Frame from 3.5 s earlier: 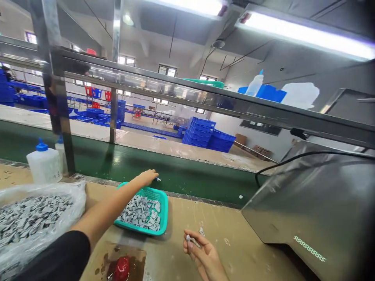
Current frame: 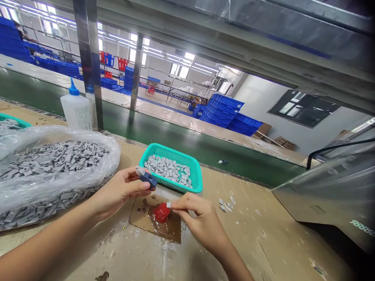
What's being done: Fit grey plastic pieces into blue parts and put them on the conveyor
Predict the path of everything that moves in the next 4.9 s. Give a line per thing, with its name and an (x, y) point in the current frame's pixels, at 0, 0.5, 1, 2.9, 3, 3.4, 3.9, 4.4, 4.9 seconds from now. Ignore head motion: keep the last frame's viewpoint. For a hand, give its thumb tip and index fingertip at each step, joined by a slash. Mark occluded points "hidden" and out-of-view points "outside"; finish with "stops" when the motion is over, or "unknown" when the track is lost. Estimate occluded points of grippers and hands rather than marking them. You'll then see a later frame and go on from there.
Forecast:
blue part with grey tip: (147, 179) (157, 200) (159, 205) (143, 136) (143, 136) (143, 136) (143, 136) (143, 136) hidden
blue part with grey tip: (223, 162) (223, 162) (223, 162) hidden hidden (172, 146) (151, 181) (158, 183) (160, 181)
small grey plastic piece: (169, 205) (175, 198) (167, 204) hidden hidden hidden hidden hidden hidden
small grey plastic piece: hidden hidden hidden (212, 179) (207, 182) (185, 196) (167, 205) stops
left hand: (153, 184)/(153, 178) (163, 207)/(156, 202) (167, 215)/(162, 210) (203, 142)/(201, 143) (203, 138)/(200, 140) (173, 150)/(173, 147) (157, 180)/(155, 171) (158, 185)/(156, 175) (159, 186)/(158, 179)
right hand: (178, 205)/(170, 206) (180, 203)/(177, 199) (173, 212)/(167, 210) (216, 181)/(211, 174) unknown

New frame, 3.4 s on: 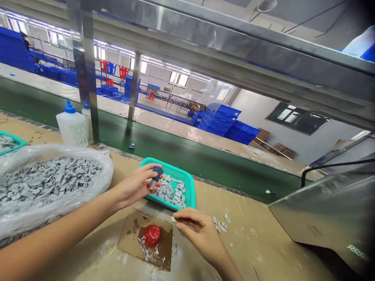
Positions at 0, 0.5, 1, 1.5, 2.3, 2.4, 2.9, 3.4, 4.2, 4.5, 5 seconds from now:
blue part with grey tip: (156, 174) (137, 206) (141, 211) (142, 209) (145, 217) (146, 221) (146, 225) (138, 202) (143, 190) (150, 170) (141, 156)
small grey plastic piece: (174, 219) (155, 230) (155, 229) (156, 228) (166, 222) (164, 220) (153, 224) (149, 213) (142, 196) hidden hidden
small grey plastic piece: hidden hidden hidden hidden hidden hidden hidden hidden hidden (205, 205) (202, 216)
left hand: (162, 172)/(163, 167) (144, 205)/(145, 192) (145, 211)/(144, 198) (146, 211)/(147, 202) (149, 225)/(147, 217) (150, 230)/(150, 224) (152, 233)/(152, 228) (138, 199)/(147, 191) (141, 189)/(146, 172) (154, 167)/(156, 156) unknown
right hand: (175, 222)/(172, 217) (161, 229)/(155, 232) (161, 229)/(153, 232) (163, 227)/(155, 231) (170, 224)/(164, 225) (170, 222)/(165, 221) (162, 229)/(152, 229) (156, 224)/(150, 204) (185, 185)/(181, 185) (206, 202)/(200, 200) (207, 217)/(197, 213)

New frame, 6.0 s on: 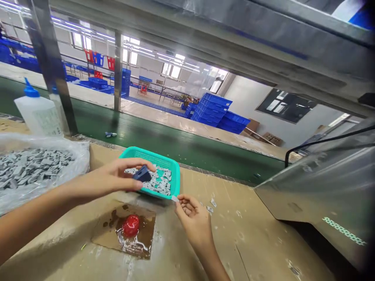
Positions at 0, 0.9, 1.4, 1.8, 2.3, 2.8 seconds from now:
blue part with grey tip: (142, 174) (105, 186) (110, 189) (113, 193) (120, 207) (119, 207)
small grey plastic piece: (175, 199) (133, 213) (132, 213) (131, 213) (127, 203) (117, 206)
left hand: (145, 181)/(153, 168) (106, 190)/(109, 181) (109, 195)/(113, 185) (111, 200)/(113, 191) (117, 215)/(112, 208) (115, 212)/(112, 211)
right hand: (174, 199)/(176, 197) (138, 211)/(133, 213) (139, 209)/(132, 215) (139, 208)/(131, 215) (129, 204)/(128, 201) (124, 208)/(114, 209)

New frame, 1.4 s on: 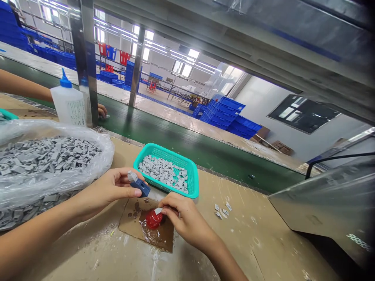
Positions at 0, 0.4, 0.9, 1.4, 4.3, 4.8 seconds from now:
blue part with grey tip: (139, 185) (141, 189) (149, 204) (148, 203) (150, 130) (129, 132)
blue part with grey tip: (253, 177) (253, 177) (253, 177) (253, 177) (253, 177) (257, 144)
small grey plastic piece: (158, 211) (158, 211) (164, 201) (154, 203) hidden hidden
small grey plastic piece: hidden hidden hidden hidden (255, 218) (239, 219)
left hand: (144, 191)/(144, 182) (145, 197)/(144, 187) (154, 211)/(147, 205) (153, 209)/(149, 207) (163, 138)/(161, 139) (204, 147)/(200, 148)
right hand: (164, 208)/(158, 213) (165, 207)/(158, 212) (166, 202)/(165, 200) (159, 205)/(152, 205) (262, 228)/(258, 228) (243, 221)/(237, 217)

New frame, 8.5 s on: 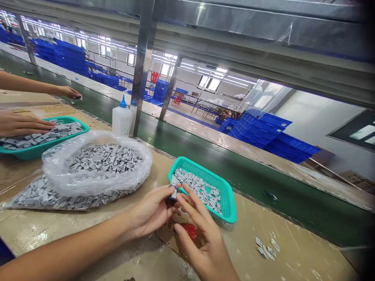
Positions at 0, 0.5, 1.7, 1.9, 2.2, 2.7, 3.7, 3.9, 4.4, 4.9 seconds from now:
blue part with grey tip: (173, 193) (171, 188) (169, 151) (169, 151) (169, 151) (169, 151) (169, 151) (169, 151) (169, 151) hidden
blue part with grey tip: (271, 195) (271, 195) (271, 195) (266, 185) (259, 172) (194, 189) (178, 192) (179, 194) (177, 196) (189, 212)
small grey plastic piece: hidden hidden (275, 249) (282, 256) (276, 252) (207, 238) (193, 230) (194, 230) (199, 229) (198, 216)
right hand: (184, 219)/(180, 194) (204, 198)/(197, 196) (275, 247)/(271, 245) (289, 258)/(287, 259) (278, 259)/(274, 251) (210, 241)/(208, 237) (195, 229)/(193, 231) (196, 229)/(193, 232) (202, 229)/(199, 230) (200, 221)/(201, 217)

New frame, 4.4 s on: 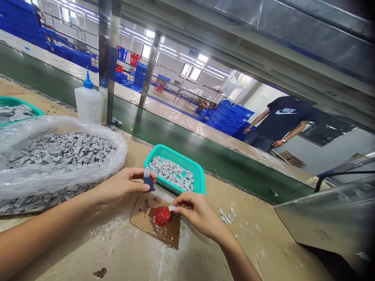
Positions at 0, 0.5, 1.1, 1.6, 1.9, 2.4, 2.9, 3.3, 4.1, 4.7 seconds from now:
blue part with grey tip: (149, 181) (157, 195) (156, 204) (159, 196) (161, 195) (167, 210) (156, 192) (151, 137) (135, 133) (135, 133)
blue part with grey tip: (273, 192) (273, 192) (273, 192) (273, 192) (273, 192) (273, 192) (273, 192) (273, 192) (236, 167) (216, 153)
small grey plastic piece: (172, 208) (168, 197) (167, 198) (166, 199) (161, 200) (164, 214) hidden hidden hidden hidden
left hand: (153, 187)/(158, 178) (165, 204)/(165, 193) (165, 216)/(169, 205) (166, 202)/(170, 185) (165, 194)/(176, 184) (172, 208)/(184, 209) (163, 188)/(169, 192) (161, 142)/(160, 143) (230, 174)/(228, 171) (206, 161)/(205, 157)
right hand: (175, 207)/(172, 209) (170, 201)/(171, 198) (165, 204)/(165, 199) (173, 212)/(166, 201) (171, 210)/(173, 192) (161, 220)/(174, 188) (173, 209)/(186, 181) (224, 218)/(221, 199) (245, 224)/(236, 217) (215, 194)/(203, 189)

